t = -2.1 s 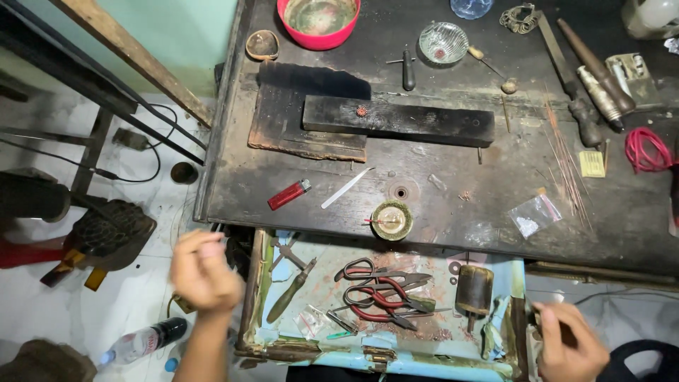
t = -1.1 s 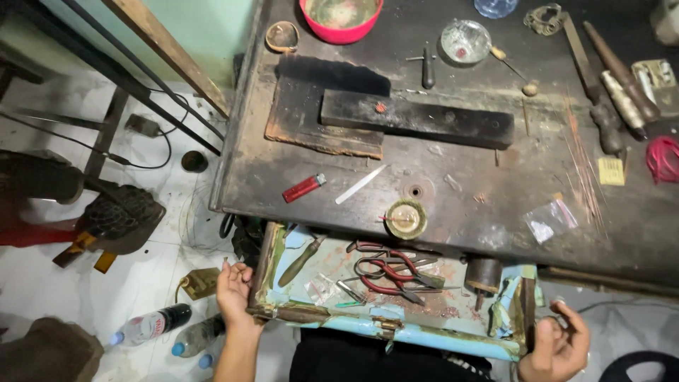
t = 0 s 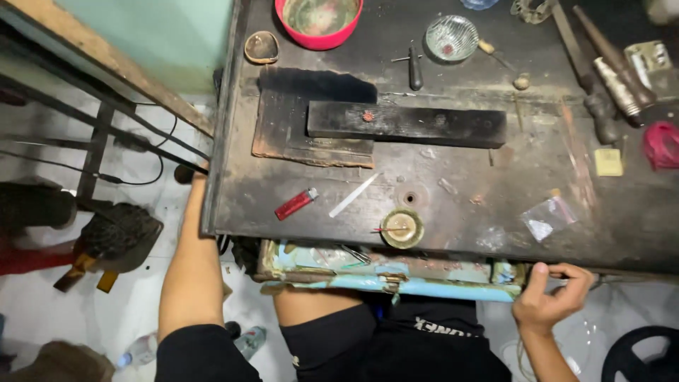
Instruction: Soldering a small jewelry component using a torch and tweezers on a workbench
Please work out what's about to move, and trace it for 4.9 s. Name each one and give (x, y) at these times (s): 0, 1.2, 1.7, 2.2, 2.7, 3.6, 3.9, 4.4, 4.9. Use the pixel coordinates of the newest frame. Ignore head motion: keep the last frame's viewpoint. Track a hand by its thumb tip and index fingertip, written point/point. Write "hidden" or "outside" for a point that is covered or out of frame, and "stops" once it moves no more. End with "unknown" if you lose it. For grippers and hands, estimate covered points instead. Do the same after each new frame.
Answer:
light blue tool drawer: (390, 271) (397, 288) stops
metal soldering torch: hidden (210, 250) (369, 222) (407, 216) (399, 228) (373, 206) (336, 198) (348, 201) (349, 201)
red lighter: (296, 204) (296, 204) (295, 199) (370, 195) (380, 189) (255, 196) stops
left hand: (179, 142)/(193, 144) (255, 281)/(264, 272) (299, 215)/(293, 199) (363, 165)/(379, 205) (368, 154)/(393, 193) (325, 249)/(322, 234) (335, 245)/(334, 221) (340, 249)/(336, 218) (339, 251)/(337, 221)
right hand: (547, 264)/(551, 273) (288, 304)/(285, 303) (375, 286)/(360, 268) (392, 297)/(417, 250) (381, 304)/(411, 251) (358, 283)/(384, 225) (334, 309)/(355, 241) (330, 336)/(320, 321) (331, 338)/(330, 331)

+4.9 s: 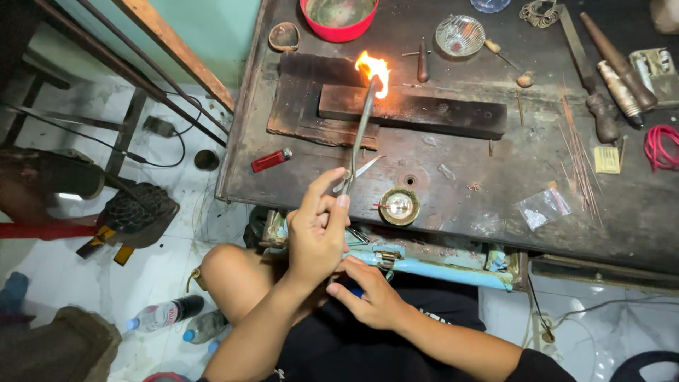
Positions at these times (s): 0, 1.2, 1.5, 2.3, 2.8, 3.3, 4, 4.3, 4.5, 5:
metal soldering torch: (355, 154) (346, 145) (340, 151) (349, 142) (355, 149) (347, 152) (346, 152) (347, 148) stops
left hand: (343, 199)/(343, 172) (333, 193)/(334, 164) (327, 200)/(327, 170) (337, 190)/(337, 161) (340, 201)/(341, 174) stops
right hand: (329, 286)/(329, 284) (454, 215)/(460, 214) (455, 216)/(459, 215) stops

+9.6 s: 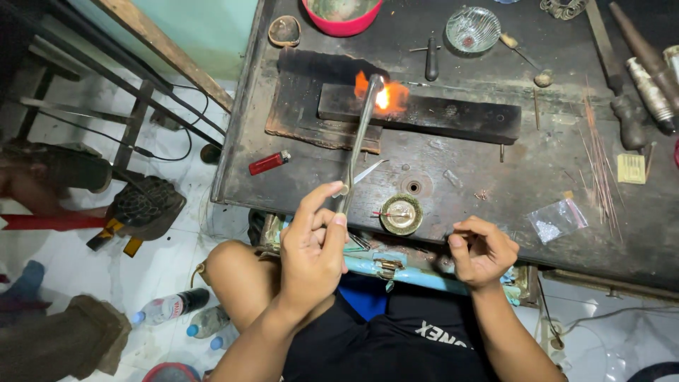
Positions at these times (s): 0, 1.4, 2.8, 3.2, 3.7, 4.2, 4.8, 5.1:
metal soldering torch: (354, 157) (342, 155) stops

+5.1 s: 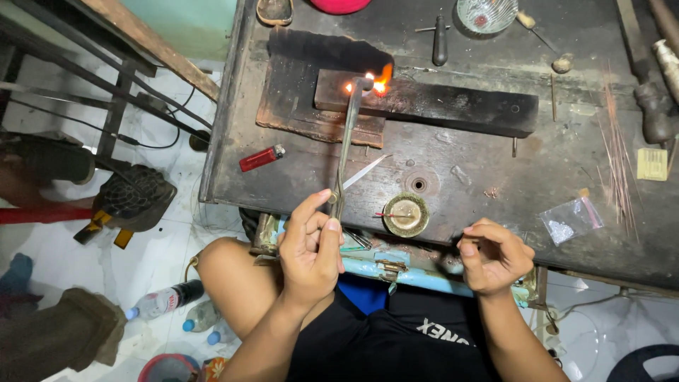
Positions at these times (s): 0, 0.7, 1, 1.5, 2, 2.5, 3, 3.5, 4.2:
metal soldering torch: (343, 161) (347, 158) (346, 158) (346, 157) (349, 158) (357, 161) (348, 163) (347, 162) (329, 159)
left hand: (332, 222)/(329, 194) (335, 217)/(333, 189) (334, 219)/(332, 190) (334, 217)/(333, 189) (336, 218)/(337, 190) (338, 218)/(342, 191) (332, 218)/(335, 192) (331, 217)/(334, 191) (321, 213)/(314, 185)

